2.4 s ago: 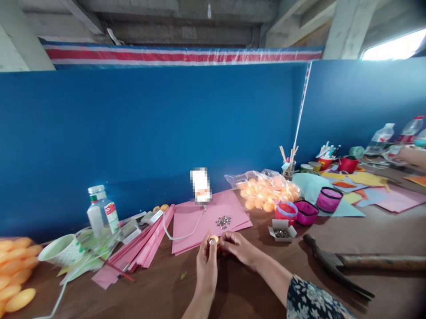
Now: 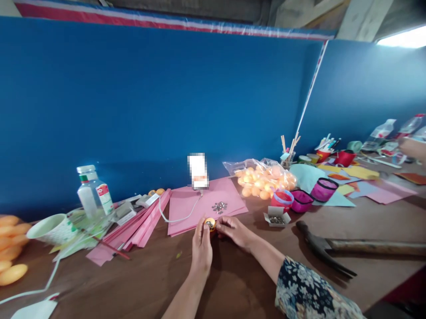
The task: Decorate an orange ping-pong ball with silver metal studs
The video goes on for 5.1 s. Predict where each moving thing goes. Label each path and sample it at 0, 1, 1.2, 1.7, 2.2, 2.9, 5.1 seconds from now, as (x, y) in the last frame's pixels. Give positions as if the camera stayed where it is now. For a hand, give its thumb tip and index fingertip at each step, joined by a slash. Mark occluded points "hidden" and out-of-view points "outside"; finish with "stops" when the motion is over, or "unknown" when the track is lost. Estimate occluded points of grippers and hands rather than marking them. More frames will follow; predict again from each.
right hand: (217, 225)/(218, 229) (217, 225)/(217, 229) (217, 225)/(217, 229) (217, 226)/(217, 228) (216, 224)/(217, 228) (217, 223)/(215, 220) (226, 210)/(223, 210)

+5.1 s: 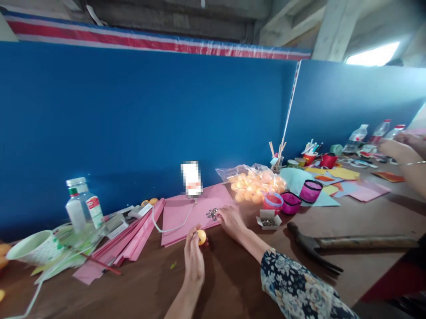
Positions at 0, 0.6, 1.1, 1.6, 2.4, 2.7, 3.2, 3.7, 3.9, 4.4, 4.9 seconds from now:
right hand: (220, 216)/(218, 216) (216, 221)/(214, 223) (214, 224)/(215, 225) (211, 230)/(211, 230) (212, 227)/(213, 229) (213, 226)/(214, 226) (213, 224)/(214, 225) (212, 227)/(212, 227) (211, 228)/(212, 229) (210, 232)/(211, 234) (210, 230)/(211, 233)

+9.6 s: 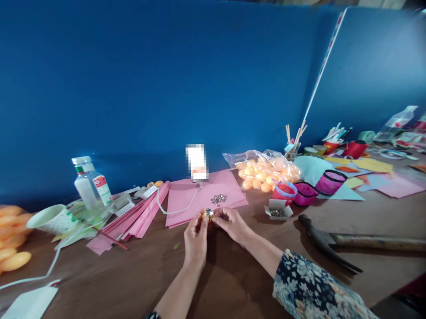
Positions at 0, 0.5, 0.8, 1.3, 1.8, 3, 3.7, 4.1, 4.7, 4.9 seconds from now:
right hand: (212, 219)/(216, 221) (212, 217)/(216, 219) (215, 214)/(216, 217) (219, 210)/(219, 209) (223, 208)/(219, 207) (230, 197)/(227, 197) (221, 210)/(217, 210) stops

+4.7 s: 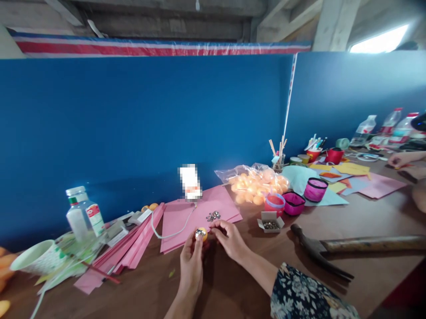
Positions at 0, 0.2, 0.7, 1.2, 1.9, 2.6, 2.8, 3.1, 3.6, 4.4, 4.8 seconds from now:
right hand: (213, 228)/(210, 229) (213, 229)/(211, 229) (212, 230)/(210, 232) (211, 233)/(210, 236) stops

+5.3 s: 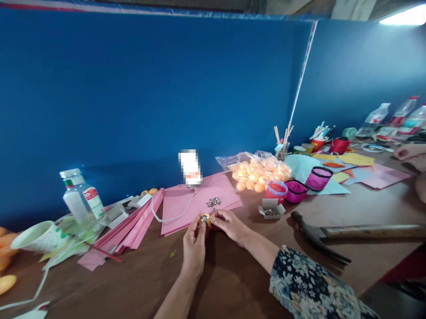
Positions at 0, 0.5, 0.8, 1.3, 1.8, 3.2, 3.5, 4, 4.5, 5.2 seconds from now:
orange ping-pong ball with silver studs: (206, 219) (206, 219) (206, 219) (205, 219) (205, 219) (208, 218) (207, 219) (205, 220) (199, 225) (201, 221)
left hand: (204, 223)/(201, 213) (204, 223)/(201, 213) (204, 223)/(201, 213) (205, 223)/(201, 213) (205, 224)/(201, 213) (204, 223)/(203, 213) (205, 223)/(202, 212) (205, 223)/(203, 213) (193, 220)/(200, 216) (198, 221)/(197, 213)
right hand: (212, 218)/(212, 222) (213, 217)/(213, 222) (212, 218)/(212, 222) (212, 218)/(211, 222) (211, 218)/(211, 223) (212, 217)/(208, 213) (212, 218)/(208, 213) (211, 220)/(207, 216) (227, 201)/(224, 201) (218, 206)/(216, 206)

